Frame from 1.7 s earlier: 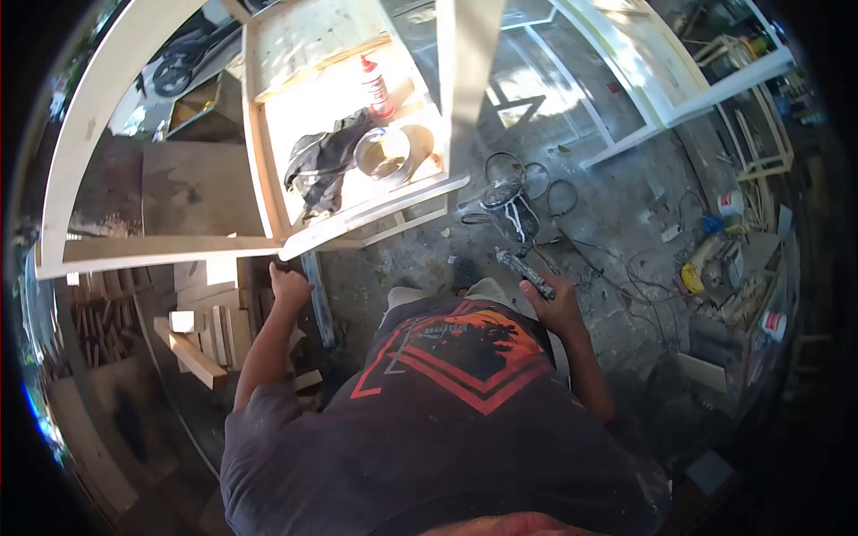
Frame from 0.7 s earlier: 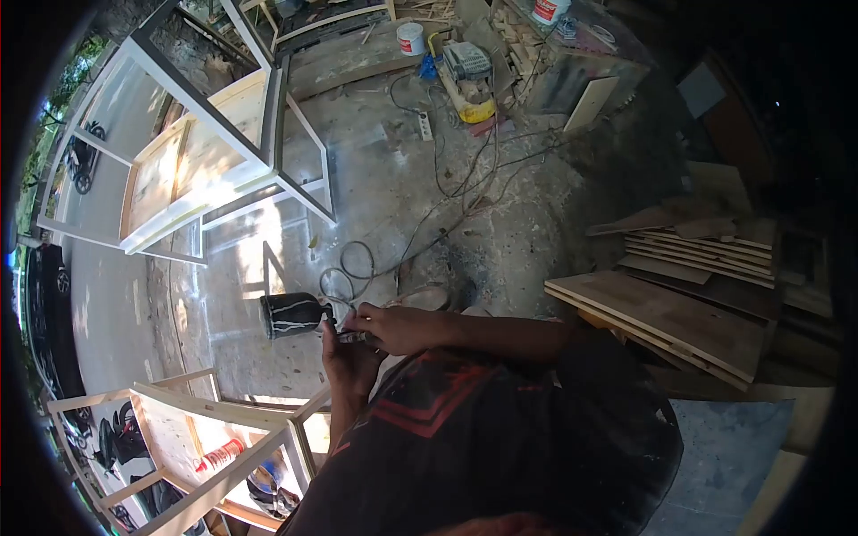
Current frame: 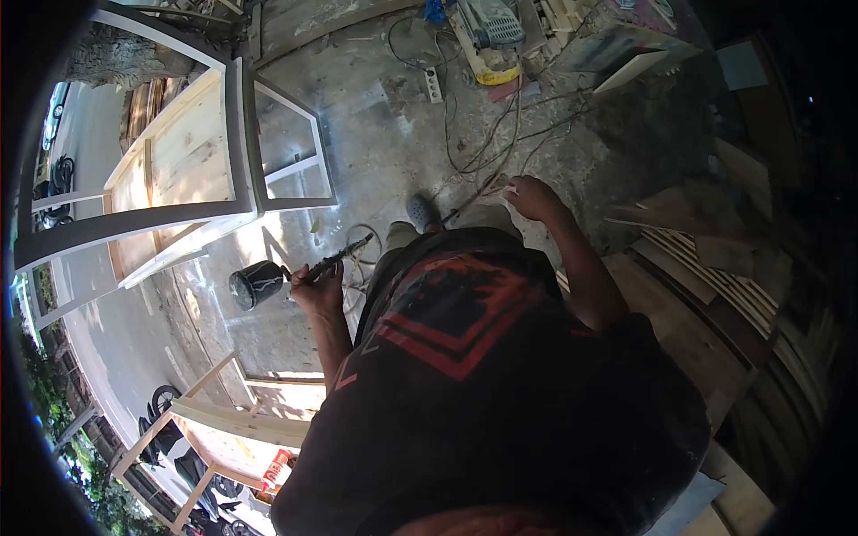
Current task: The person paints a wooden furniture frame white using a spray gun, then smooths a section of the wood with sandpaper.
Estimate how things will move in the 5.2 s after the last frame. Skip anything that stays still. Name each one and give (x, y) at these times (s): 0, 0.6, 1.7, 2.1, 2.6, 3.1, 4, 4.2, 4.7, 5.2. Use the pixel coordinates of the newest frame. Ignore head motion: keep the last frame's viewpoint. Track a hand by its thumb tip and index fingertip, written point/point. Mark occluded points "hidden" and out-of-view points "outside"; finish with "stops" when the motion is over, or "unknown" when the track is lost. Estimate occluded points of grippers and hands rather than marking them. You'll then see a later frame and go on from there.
spray gun with black paint cup: (282, 281) (315, 223) (360, 255) (292, 184) (277, 89) (279, 36) (293, 18) (288, 66) (330, 278) (384, 476)
maroon sandpaper strip: (507, 88) (507, 88) (507, 88) (507, 88) (485, 74) (502, 27) outside outside (395, 4) (314, 204)
left hand: (303, 267)/(309, 266) (328, 209)/(334, 209) (367, 242)/(374, 243) (307, 177)/(308, 181) (290, 81)/(291, 91) (288, 30)/(291, 39) (307, 15)/(308, 23) (305, 58)/(306, 66) (340, 254)/(344, 258) (379, 463)/(378, 453)
right hand: (507, 195)/(514, 188) (607, 8)/(620, 11) (560, 21)/(570, 28) (483, 66)/(492, 74) (436, 11)/(441, 16) outside outside outside (355, 66)/(353, 71) (296, 224)/(293, 224)

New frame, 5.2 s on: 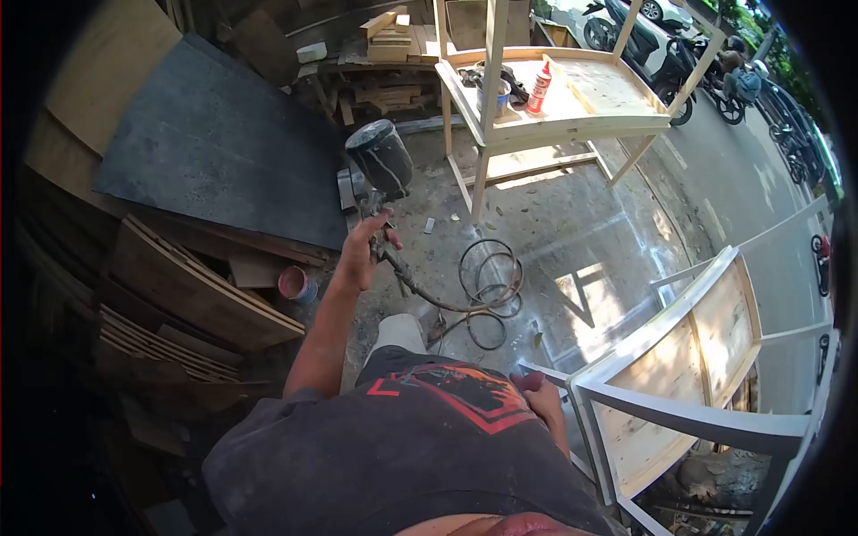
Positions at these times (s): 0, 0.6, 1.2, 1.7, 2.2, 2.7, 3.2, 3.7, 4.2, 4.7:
spray gun with black paint cup: (375, 194) (295, 68) (344, 5) outside outside outside (391, 3) stops
maroon sandpaper strip: (527, 382) (434, 232) outside outside outside (450, 31) (439, 72) (430, 25) (411, 161) (411, 161)
left hand: (380, 215)/(389, 216) (289, 78)/(300, 83) (339, 10)/(346, 15) outside/(375, 4) outside/(391, 3) outside/(393, 5) (384, 6)/(387, 12) stops
right hand: (521, 393)/(527, 387) (417, 198)/(415, 204) outside outside outside outside (434, 21)/(446, 16) outside (432, 14)/(444, 10) (428, 28)/(445, 28)

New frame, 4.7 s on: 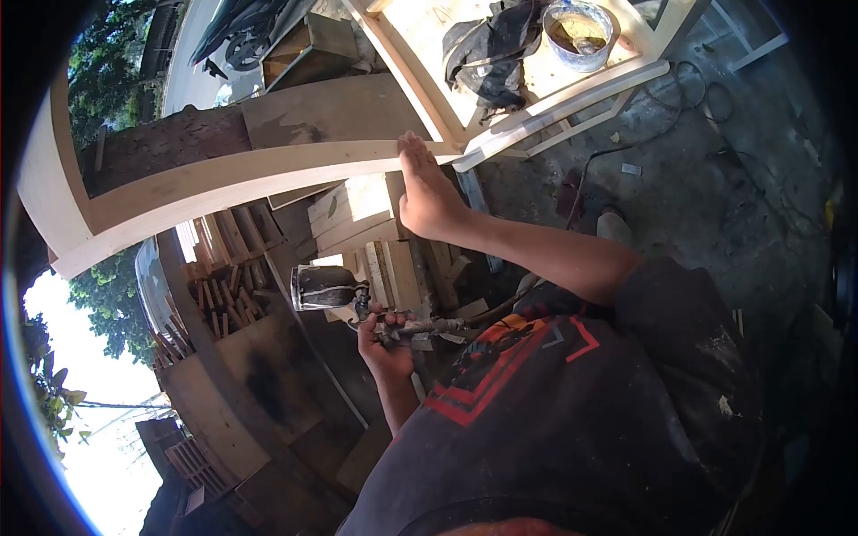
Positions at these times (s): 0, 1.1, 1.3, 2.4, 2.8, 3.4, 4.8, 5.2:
spray gun with black paint cup: (351, 301) (375, 292) (402, 271) (635, 271) (736, 337) (763, 234) (332, 519) (515, 173)
left hand: (369, 318)/(377, 304) (400, 307)/(402, 294) (433, 295)/(433, 281) (615, 340)/(599, 327) (564, 315)/(560, 314) (600, 325)/(596, 331) (550, 330)/(548, 327) (533, 329)/(538, 327)
right hand: (415, 188)/(413, 144) (509, 215)/(515, 185) (604, 298)/(615, 283) (640, 367)/(623, 310) (697, 400)/(663, 309) (772, 303)/(736, 258) (468, 513)/(496, 394) (555, 246)/(556, 212)

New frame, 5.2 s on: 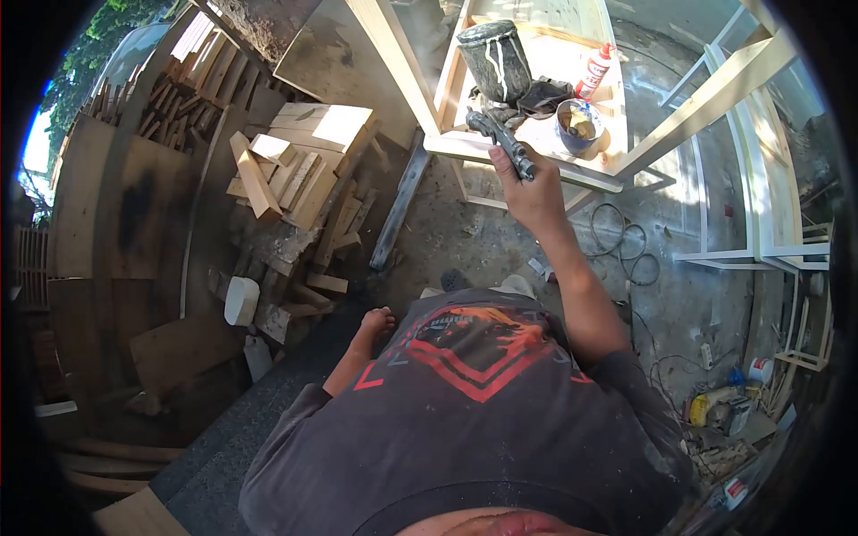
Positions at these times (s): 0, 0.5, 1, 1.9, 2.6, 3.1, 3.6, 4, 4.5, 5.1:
spray gun with black paint cup: (499, 107) (487, 132) (535, 62) (429, 125) outside (367, 120) outside (344, 100) (416, 164) (241, 34)
left hand: (386, 307)/(390, 311) (422, 374)/(416, 373) (442, 364)/(438, 367) (373, 347)/(374, 348) (362, 317)/(364, 319) (328, 313)/(333, 315) (351, 316)/(355, 319) (330, 323)/(335, 328) (312, 316)/(318, 321) (337, 318)/(340, 324)
right hand: (493, 151)/(499, 152) (490, 167)/(499, 172) (525, 113)/(522, 122) (414, 177)/(435, 185) (158, 58)/(239, 44) (337, 176)/(381, 176) (143, 68)/(224, 54) (315, 152)/(352, 158) (394, 190)/(410, 206) (213, 130)/(275, 120)

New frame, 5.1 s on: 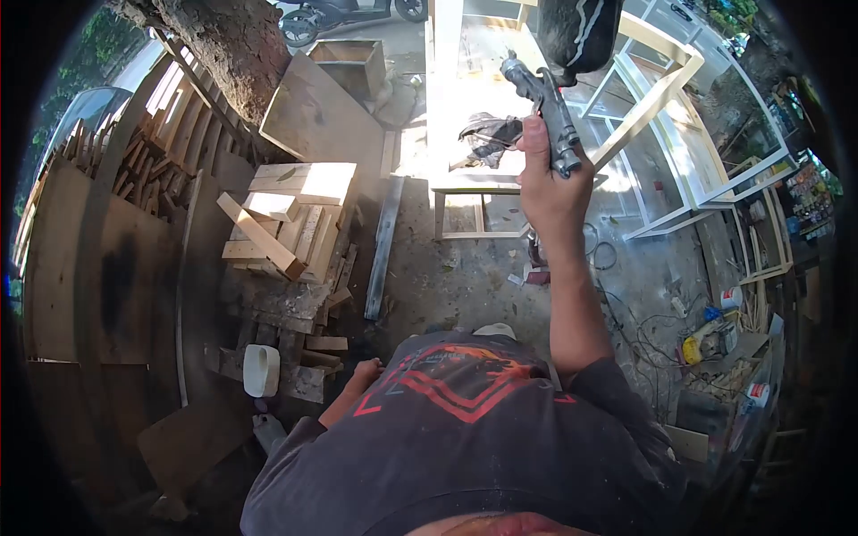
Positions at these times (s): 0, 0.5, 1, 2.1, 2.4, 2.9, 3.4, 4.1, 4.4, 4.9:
spray gun with black paint cup: (556, 83) (524, 181) (571, 245) (623, 107) (563, 142) (607, 226) (625, 188) (601, 166) (649, 112) (647, 112)
left hand: (378, 359)/(381, 364) (429, 281)/(434, 290) (551, 250)/(534, 258) (386, 418)/(388, 427) (405, 412)/(403, 419) (406, 349)/(402, 353) (377, 285)/(373, 285) (373, 227)/(370, 235) (372, 244)/(369, 246) (373, 238)/(371, 237)
right hand: (527, 123)/(526, 130) (519, 222)/(521, 222) (558, 295)/(570, 271) (617, 105)/(591, 105) (564, 167)/(554, 169) (593, 237)/(590, 246) (599, 194)/(597, 199) (578, 167)/(580, 177) (620, 111)/(623, 129) (620, 111)/(623, 127)

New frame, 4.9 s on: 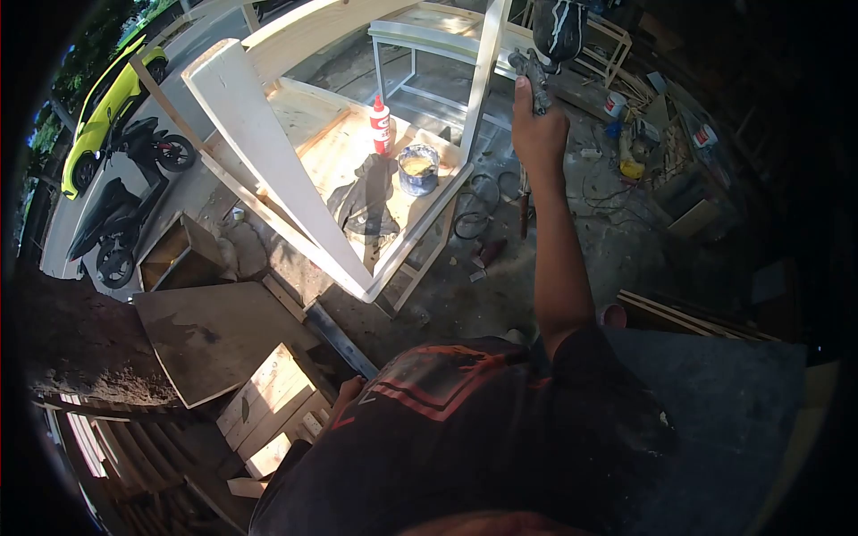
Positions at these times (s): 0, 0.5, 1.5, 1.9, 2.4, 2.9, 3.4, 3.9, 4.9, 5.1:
spray gun with black paint cup: (543, 60) (559, 44) (490, 177) (538, 104) (624, 23) (587, 105) (551, 141) (624, 40) (551, 106) (536, 125)
left hand: (367, 383)/(363, 383) (363, 388)/(363, 391) (349, 391)/(355, 398) (362, 391)/(363, 395) (411, 367)/(407, 364) (501, 359)/(499, 361) (488, 348)/(495, 352) (511, 316)/(516, 318) (582, 289)/(584, 291) (588, 290)/(590, 291)
right hand: (521, 82)/(523, 93) (535, 59)/(535, 70) (474, 190)/(482, 200) (518, 121)/(520, 132) (612, 15)/(598, 21) (598, 125)/(587, 131) (561, 158)/(557, 161) (631, 56)/(617, 60) (566, 119)/(562, 126) (549, 136)/(547, 141)

